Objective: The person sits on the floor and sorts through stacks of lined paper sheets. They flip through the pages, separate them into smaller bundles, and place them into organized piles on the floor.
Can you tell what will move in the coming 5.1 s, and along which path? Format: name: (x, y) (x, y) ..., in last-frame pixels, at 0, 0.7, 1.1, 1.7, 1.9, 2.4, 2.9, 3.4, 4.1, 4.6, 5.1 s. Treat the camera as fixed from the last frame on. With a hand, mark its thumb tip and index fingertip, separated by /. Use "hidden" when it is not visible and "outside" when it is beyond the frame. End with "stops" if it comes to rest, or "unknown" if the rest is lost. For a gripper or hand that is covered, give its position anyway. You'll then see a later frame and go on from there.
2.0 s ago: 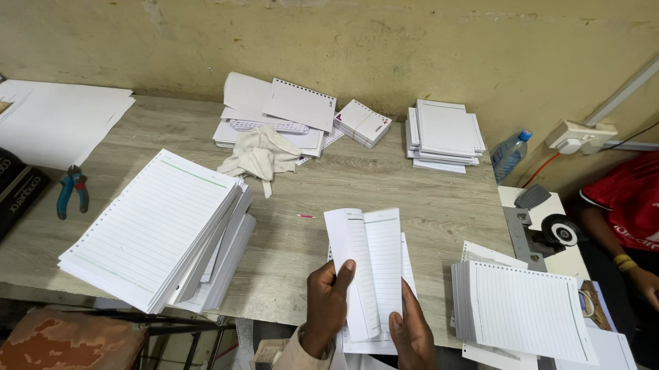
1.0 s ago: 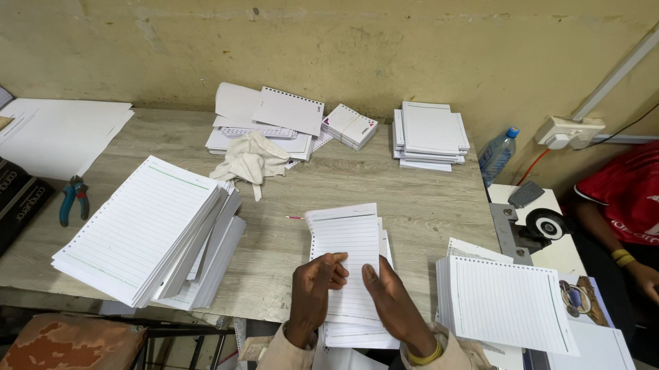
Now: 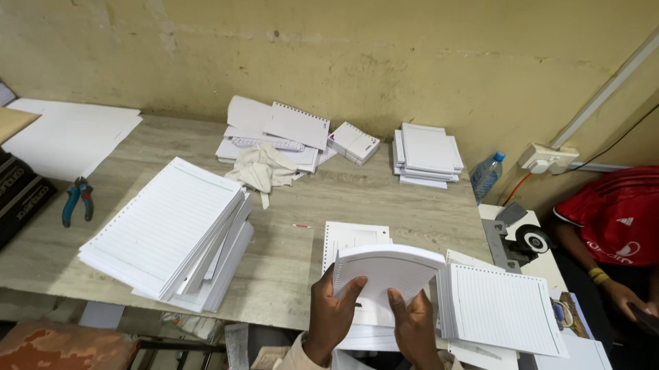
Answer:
bundle of lined punched paper: (383, 280) (468, 276) (488, 135) (434, 140) stops
white punched sheet with printed text: (356, 238) (356, 238) (356, 238) (356, 238) (356, 238) (356, 238) (356, 238) (356, 238) (367, 263) (369, 281) (367, 366)
left hand: (365, 282)/(363, 269) (383, 302)/(381, 299) (362, 279)/(363, 276) (361, 275)/(365, 275) (363, 274)/(366, 272) (379, 344)/(372, 304) (371, 333)/(370, 317) (358, 315)/(363, 316) (359, 317)/(362, 322) (340, 349)/(333, 358) (326, 293)/(332, 293)
right hand: (392, 295)/(395, 278) (491, 318)/(492, 333) (523, 151)/(521, 152) (457, 146)/(455, 153) (472, 152)/(474, 153) (534, 259)/(509, 255) outside outside outside outside/(446, 367) (408, 329)/(409, 308)

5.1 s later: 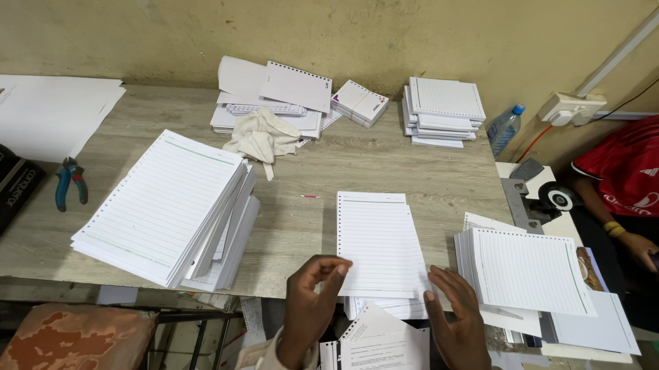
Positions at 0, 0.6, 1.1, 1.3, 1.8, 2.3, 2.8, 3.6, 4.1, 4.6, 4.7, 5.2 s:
left hand: (344, 273)/(350, 271) (337, 252)/(320, 232) (366, 264)/(322, 233) (374, 248)/(369, 237) (374, 241)/(378, 251) (367, 243)/(354, 269) (368, 242)/(355, 270) (369, 242)/(351, 269) (369, 242)/(352, 269) stops
right hand: (429, 301)/(429, 279) (414, 299)/(418, 283) (415, 301)/(419, 281) (415, 301)/(420, 283) (386, 312)/(383, 278) (385, 315)/(401, 264) (370, 315)/(377, 273) (385, 312)/(408, 265) (402, 282)/(406, 252) (400, 274)/(424, 245) (396, 279)/(415, 251) (380, 290)/(382, 252)

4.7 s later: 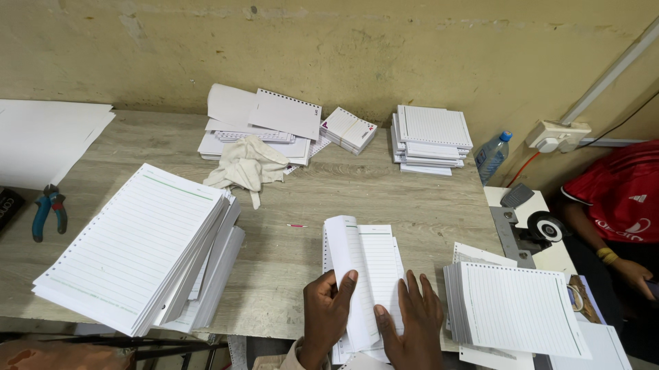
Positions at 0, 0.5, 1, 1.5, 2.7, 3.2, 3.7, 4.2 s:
bundle of lined punched paper: (355, 280) (351, 276) (377, 292) (397, 294) (454, 130) (438, 129) stops
left hand: (356, 277)/(341, 306) (356, 279)/(339, 307) (349, 288)/(347, 264) (370, 304)/(362, 280) (378, 301)/(375, 293) (378, 295)/(382, 296) (396, 321)/(388, 303) (377, 335)/(377, 319)
right hand: (382, 317)/(402, 285) (362, 334)/(366, 290) (409, 316)/(400, 278) (414, 310)/(408, 289) (471, 150)/(482, 152) (453, 142)/(457, 154) (491, 202)/(475, 195) outside/(493, 351)

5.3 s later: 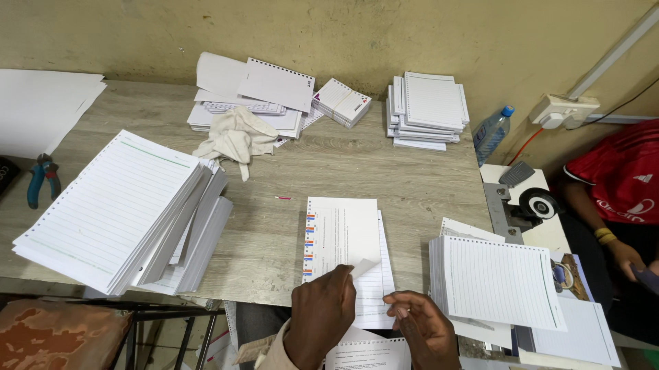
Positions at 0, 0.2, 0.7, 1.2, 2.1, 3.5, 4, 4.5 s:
printed sheet with orange and blue edge marks: (342, 245) (342, 245) (370, 343) (263, 330) stops
bundle of lined punched paper: (371, 283) (371, 283) (371, 283) (371, 283) (355, 252) (375, 271) (357, 273) (360, 275)
left hand: (348, 287)/(349, 280) (349, 288)/(350, 285) (301, 347)/(312, 350) (342, 259)/(350, 268) (331, 266)/(319, 250) (339, 251)/(365, 239) (339, 350)/(315, 329) (324, 262)/(337, 239)
right hand: (402, 316)/(394, 303) (402, 314)/(396, 302) (438, 311)/(434, 301) (380, 320)/(393, 294) (385, 312)/(386, 287) (410, 306)/(395, 282) (399, 305)/(384, 284) (404, 309)/(388, 281)

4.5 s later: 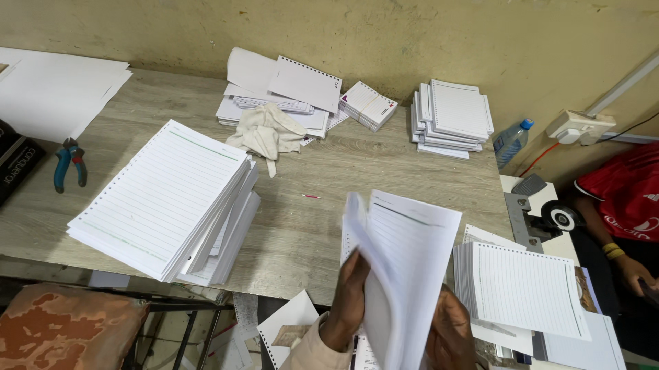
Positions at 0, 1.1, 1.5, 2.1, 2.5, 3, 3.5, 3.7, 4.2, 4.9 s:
bundle of lined punched paper: (402, 275) (411, 291) (572, 171) (472, 94) (464, 106) stops
bundle of lined punched paper: (347, 238) (347, 238) (347, 238) (347, 238) (347, 238) (347, 238) (383, 267) stops
left hand: (364, 261)/(373, 239) (397, 306)/(397, 288) (401, 278)/(398, 271) (395, 265)/(399, 271) (400, 278)/(399, 276) (393, 275)/(397, 275) (397, 273)/(389, 266) (391, 272)/(386, 272) (388, 269)/(378, 284) (381, 271)/(367, 293)
right hand: (441, 311)/(422, 283) (428, 326)/(425, 309) (595, 214)/(598, 235) (498, 106)/(498, 113) (524, 130)/(524, 131) (437, 332)/(444, 286) (386, 330)/(395, 302) (410, 326)/(419, 294) (392, 326)/(398, 296) (396, 331)/(408, 290)

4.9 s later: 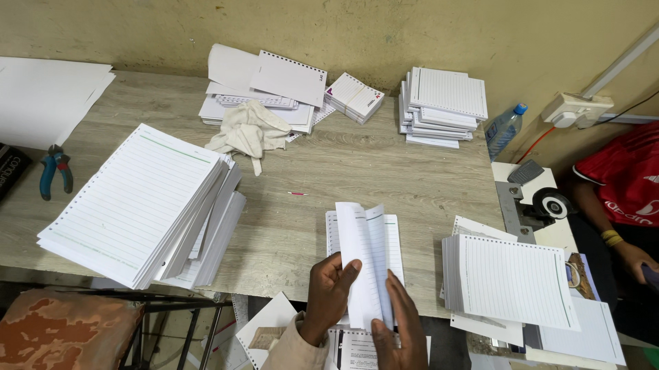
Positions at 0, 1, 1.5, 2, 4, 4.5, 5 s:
bundle of lined punched paper: (364, 264) (359, 266) (358, 266) (362, 267) (370, 264) (395, 261) (405, 268)
left hand: (362, 266)/(348, 288) (359, 268)/(343, 293) (357, 268)/(344, 292) (359, 268)/(344, 293) (338, 363)/(326, 347) (362, 268)/(368, 249) (373, 274)/(372, 269)
right hand: (376, 327)/(389, 284) (383, 324)/(389, 284) (390, 311)/(387, 278) (387, 313)/(386, 281) (393, 280)/(393, 253) (418, 286)/(420, 255) (415, 291)/(420, 307)

